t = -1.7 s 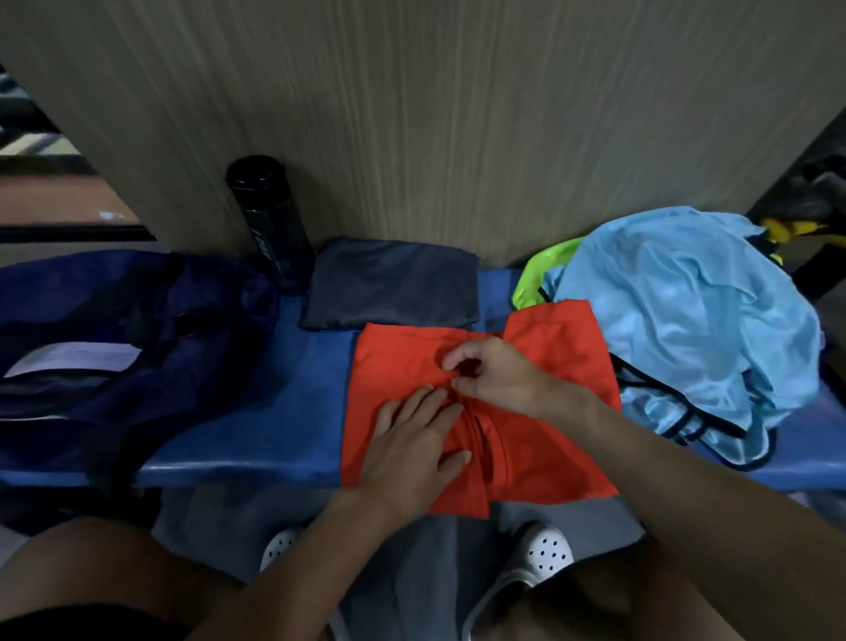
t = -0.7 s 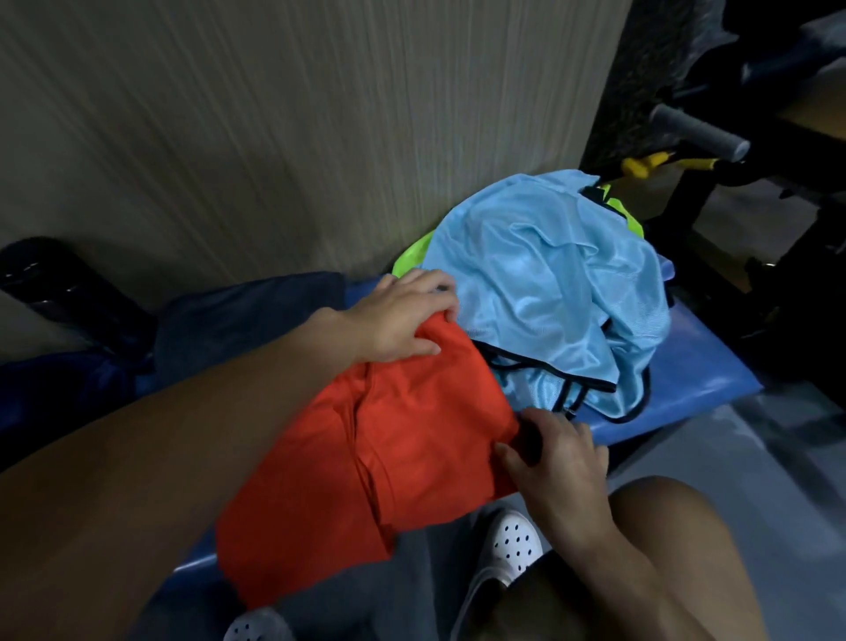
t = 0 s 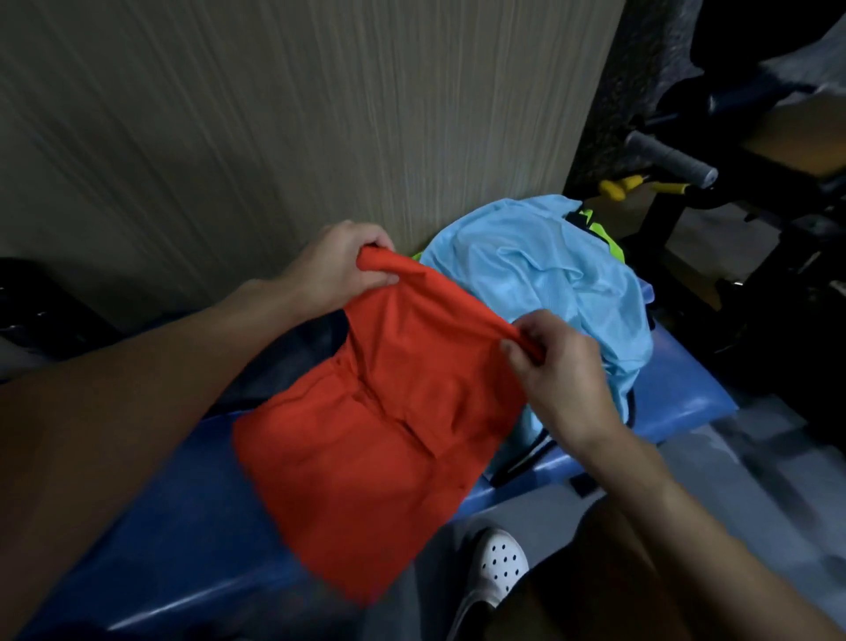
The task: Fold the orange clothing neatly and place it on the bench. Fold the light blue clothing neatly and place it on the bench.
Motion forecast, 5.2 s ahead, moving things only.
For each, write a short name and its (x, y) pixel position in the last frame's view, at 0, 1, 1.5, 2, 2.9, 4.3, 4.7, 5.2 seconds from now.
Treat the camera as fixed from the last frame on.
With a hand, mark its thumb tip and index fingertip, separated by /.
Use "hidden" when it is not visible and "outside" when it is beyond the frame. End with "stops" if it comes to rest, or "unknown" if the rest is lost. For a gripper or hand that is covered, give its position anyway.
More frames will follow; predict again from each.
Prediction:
orange shorts: (383, 416) (401, 424) (377, 457) (348, 473) (339, 482) (264, 350) (253, 348) (206, 359)
light blue vest with black trim: (549, 280) (549, 280) (549, 280) (549, 280) (549, 280) (549, 280) (549, 280) (529, 318)
left hand: (394, 279)/(390, 260) (295, 470)/(312, 423) (280, 533)/(269, 488) (281, 497)/(281, 448) (251, 494)/(226, 418) (198, 375)/(189, 336) (247, 349)/(244, 323) (472, 314)/(455, 294)
right hand: (506, 343)/(508, 339) (407, 521)/(420, 502) (404, 512)/(413, 476) (349, 494)/(363, 449) (363, 447)/(364, 384) (248, 359)/(260, 320) (309, 337)/(325, 311) (529, 333)/(530, 337)

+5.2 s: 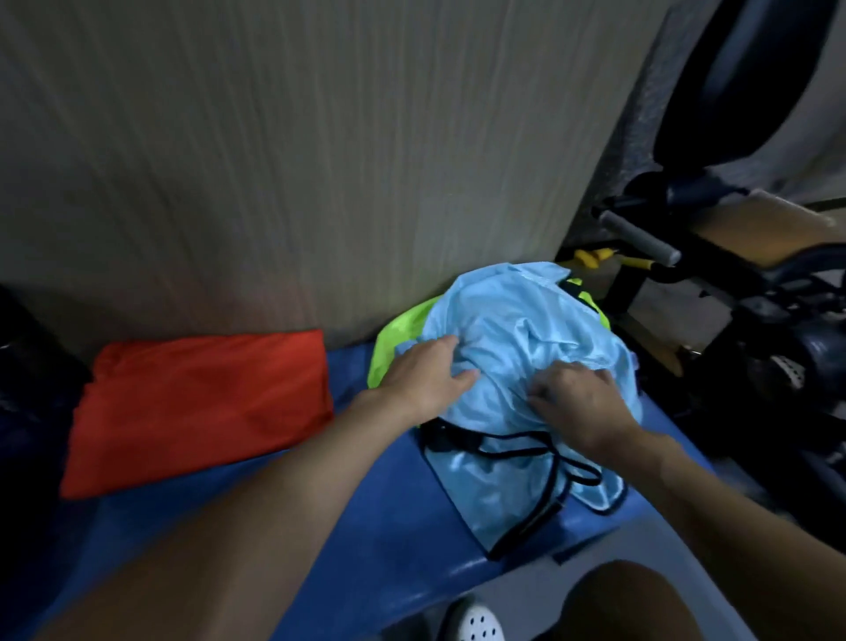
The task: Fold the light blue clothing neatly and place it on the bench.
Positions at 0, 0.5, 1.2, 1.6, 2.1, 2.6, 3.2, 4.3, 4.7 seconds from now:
light blue vest with black trim: (518, 377) (500, 380) (483, 421) (457, 412) (326, 456) (360, 526) (325, 512) (350, 519) (326, 544)
left hand: (474, 373)/(456, 351) (414, 341)/(414, 345) (498, 436)/(476, 414) (382, 335)/(396, 343) (112, 296)/(103, 278) (265, 466)/(254, 482) (141, 220)/(163, 281) (115, 242)/(197, 271) (202, 285)/(204, 177)
right hand: (530, 395)/(530, 399) (546, 365)/(544, 378) (483, 379)/(500, 392) (520, 404)/(541, 412) (341, 288)/(388, 334) (279, 223)/(306, 272) (394, 356)/(360, 392) (469, 339)/(436, 334) (183, 568)/(285, 387)

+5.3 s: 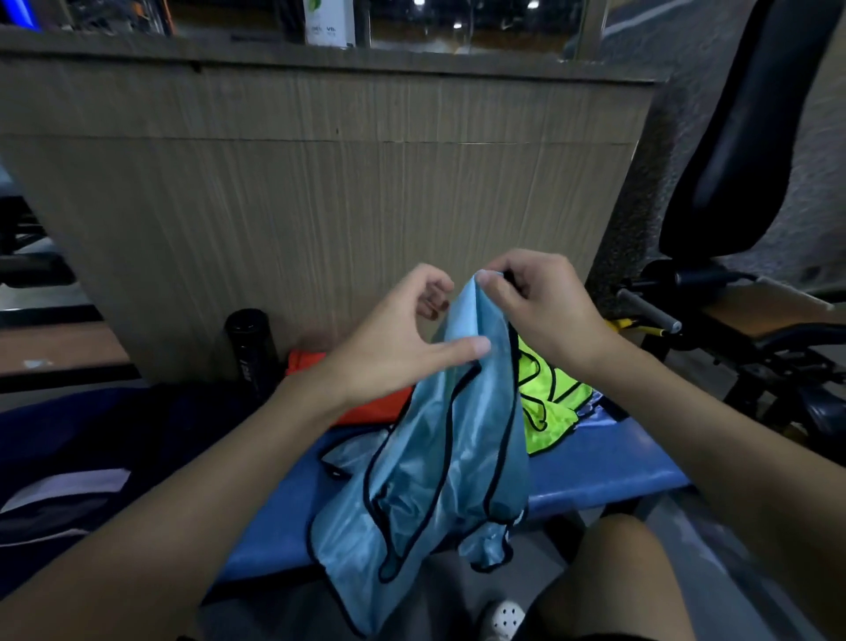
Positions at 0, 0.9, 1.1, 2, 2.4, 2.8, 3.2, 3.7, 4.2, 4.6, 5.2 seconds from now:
light blue vest with black trim: (434, 456) (431, 443) (434, 456) (452, 457) (443, 460) (460, 446) (488, 423) (500, 450) (622, 459) (647, 459) (687, 490)
left hand: (481, 340)/(458, 303) (431, 281)/(412, 324) (489, 356)/(456, 308) (481, 326)/(474, 319) (491, 305)/(492, 312) (450, 394)/(457, 398) (405, 367)/(421, 363) (508, 345)/(497, 325) (606, 408)/(558, 415) (712, 320)/(656, 356) (714, 363)/(716, 369)
right hand: (479, 273)/(477, 288) (483, 290)/(492, 307) (483, 282)/(494, 299) (516, 281)/(522, 303) (492, 325)/(495, 321) (528, 264)/(533, 283) (606, 239)/(601, 255) (554, 328)/(554, 349) (710, 317)/(697, 339) (767, 350)/(738, 345) (799, 345)/(795, 367)

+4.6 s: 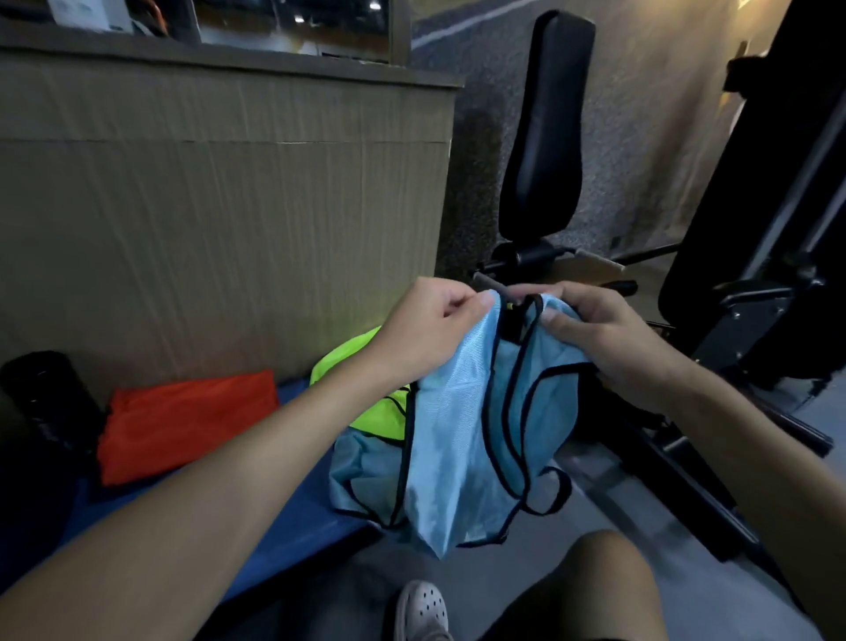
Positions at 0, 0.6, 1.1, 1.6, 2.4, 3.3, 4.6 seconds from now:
light blue vest with black trim: (463, 423) (497, 441) (550, 452) (476, 467) (357, 448) (375, 455) (360, 456)
left hand: (492, 293)/(460, 331) (502, 329)/(501, 334) (557, 277)/(547, 300) (462, 288)/(466, 315) (353, 328)/(345, 302) (332, 299)/(348, 302) (323, 313)/(329, 330)
right hand: (534, 312)/(515, 311) (560, 304)/(559, 322) (576, 335)/(571, 346) (509, 330)/(514, 345) (384, 295)/(389, 310) (401, 319)/(378, 315) (368, 339)/(377, 335)

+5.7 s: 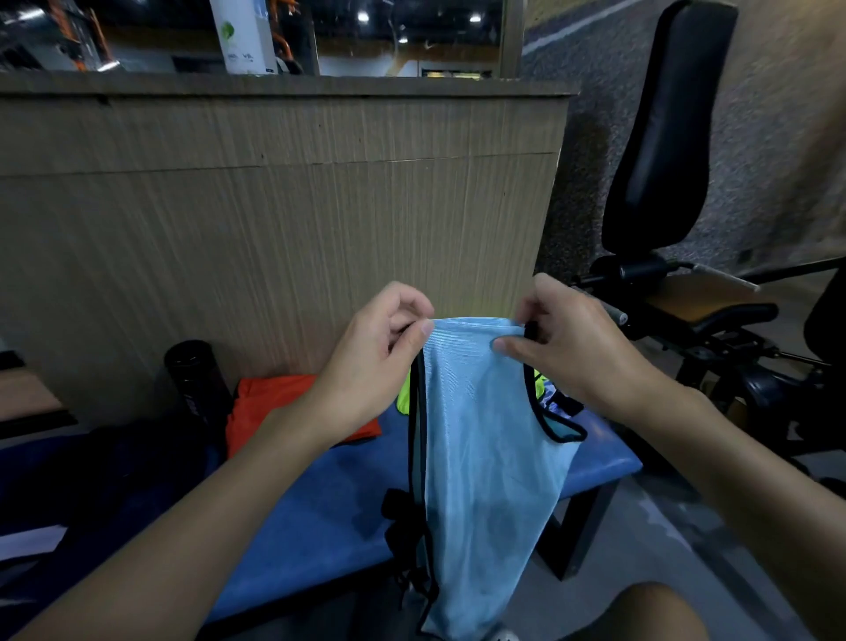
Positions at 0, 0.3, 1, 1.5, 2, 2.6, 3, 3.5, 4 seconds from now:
light blue vest with black trim: (482, 469) (482, 468) (483, 468) (454, 466) (461, 457) (378, 406) (465, 421) (461, 444) (442, 434)
left hand: (427, 324)/(435, 323) (420, 318)/(410, 305) (450, 324)/(422, 295) (450, 350)/(423, 324) (417, 408)/(421, 411) (379, 307)/(365, 313) (465, 348)/(456, 355) (465, 374)/(456, 372) (343, 515)/(336, 493)
right hand: (490, 342)/(517, 329) (486, 324)/(503, 327) (468, 328)/(470, 298) (455, 323)/(484, 330) (481, 271)/(517, 293) (552, 273)/(571, 302) (566, 318)/(574, 330) (540, 362)/(555, 346) (433, 500)/(424, 490)

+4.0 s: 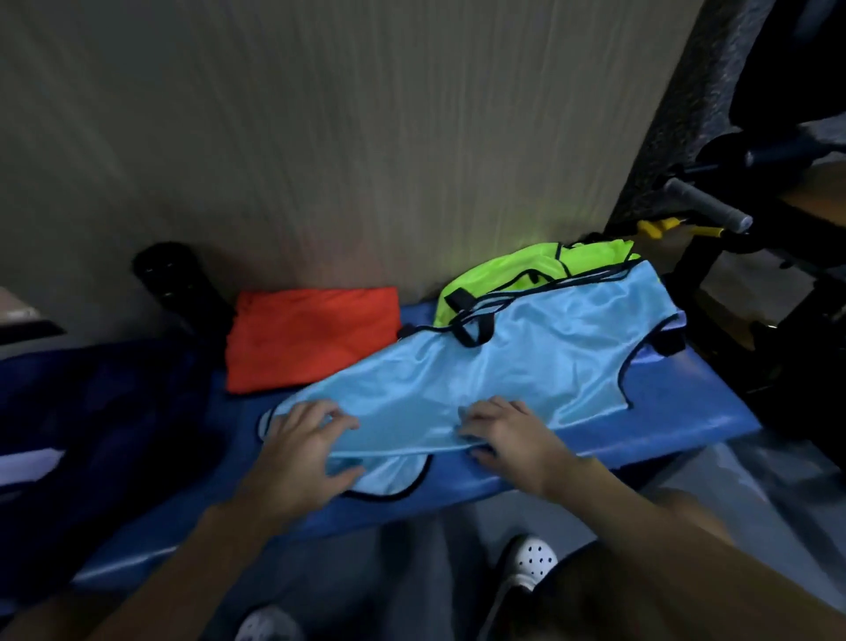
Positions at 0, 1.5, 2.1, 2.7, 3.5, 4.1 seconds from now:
light blue vest with black trim: (489, 377) (485, 391) (486, 396) stops
left hand: (359, 472)/(352, 440) (310, 443)/(306, 431) (326, 459)/(334, 461) (319, 447)/(323, 457) (323, 444)/(320, 428) (307, 428)/(306, 444)
right hand: (473, 458)/(461, 441) (397, 459)/(414, 457) (368, 446)/(354, 422) (371, 455)/(369, 442) (388, 484)/(388, 476) (384, 469)/(386, 460)

